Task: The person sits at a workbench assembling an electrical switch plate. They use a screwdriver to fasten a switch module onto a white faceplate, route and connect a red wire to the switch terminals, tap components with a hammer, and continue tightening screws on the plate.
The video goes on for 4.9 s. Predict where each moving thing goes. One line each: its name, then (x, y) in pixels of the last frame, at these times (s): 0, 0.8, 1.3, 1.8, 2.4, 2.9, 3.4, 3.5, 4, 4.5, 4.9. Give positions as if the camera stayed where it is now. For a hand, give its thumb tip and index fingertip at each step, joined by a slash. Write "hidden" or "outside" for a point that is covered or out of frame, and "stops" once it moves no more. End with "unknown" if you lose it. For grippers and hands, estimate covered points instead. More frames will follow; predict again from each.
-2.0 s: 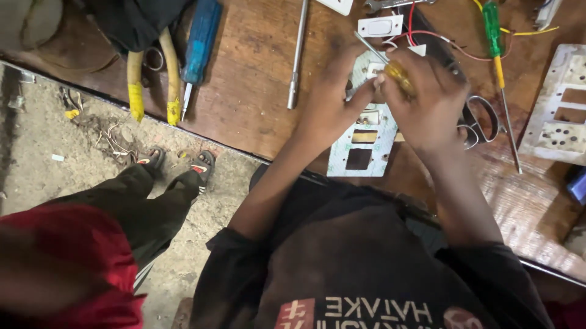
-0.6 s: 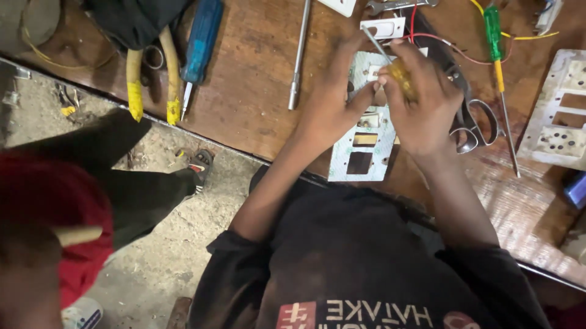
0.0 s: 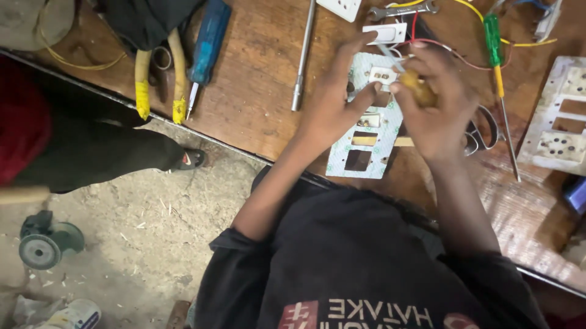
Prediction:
white switch faceplate: (368, 119) (368, 114) (384, 112) (385, 121) (381, 116) (421, 106) (397, 114) (398, 119) (390, 133) (396, 120) (389, 123)
amber-handled screwdriver: (410, 80) (441, 67) (470, 88) (413, 103) (419, 101) (493, 85) (508, 61) (521, 59) (498, 96) (479, 95) (464, 93)
left hand: (375, 87)/(367, 34) (362, 76)/(361, 43) (391, 99)/(396, 81) (390, 102)/(398, 79) (385, 100)/(392, 55) (398, 96)/(372, 33) (384, 74)/(407, 85) (388, 82)/(404, 82) (398, 110)/(407, 96) (389, 87)/(402, 75) (392, 98)/(398, 81)
right hand: (400, 78)/(423, 46) (414, 90)/(427, 67) (440, 79)/(471, 72) (411, 88)/(449, 47) (413, 81)/(437, 42) (436, 91)/(447, 77) (471, 98)/(511, 46) (472, 100)/(526, 55) (504, 105)/(504, 87) (486, 94)/(546, 85) (477, 94)/(515, 81)

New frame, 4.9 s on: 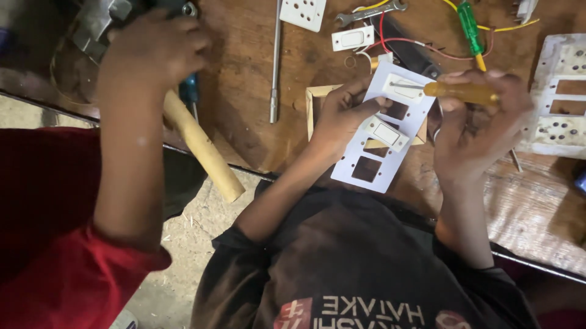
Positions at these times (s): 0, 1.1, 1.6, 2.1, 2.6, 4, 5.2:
amber-handled screwdriver: (447, 90) (446, 87) (450, 90) (435, 75) (415, 79) (418, 63) (446, 50)
left hand: (382, 101)/(388, 84) (382, 100)/(391, 87) (382, 101)/(390, 90) (383, 100)/(390, 92) (386, 101)/(391, 80) (378, 98)/(381, 77) (377, 114)/(388, 95)
right hand: (461, 90)/(494, 74) (456, 88)/(495, 76) (457, 87)/(497, 76) (413, 85)/(480, 62) (421, 83)/(424, 76) (439, 72)/(452, 49) (490, 52)/(503, 44)

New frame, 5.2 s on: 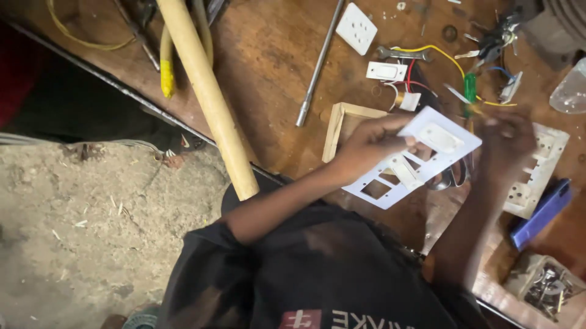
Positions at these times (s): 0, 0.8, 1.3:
white switch faceplate: (414, 157) (375, 84) (401, 104)
green-handled screwdriver: (470, 93) (508, 127) (540, 142)
left hand: (411, 143)/(427, 130) (353, 70)/(356, 42) (392, 81)/(397, 52)
right hand: (500, 122)/(513, 119) (491, 135)/(510, 120) (526, 146)/(544, 134)

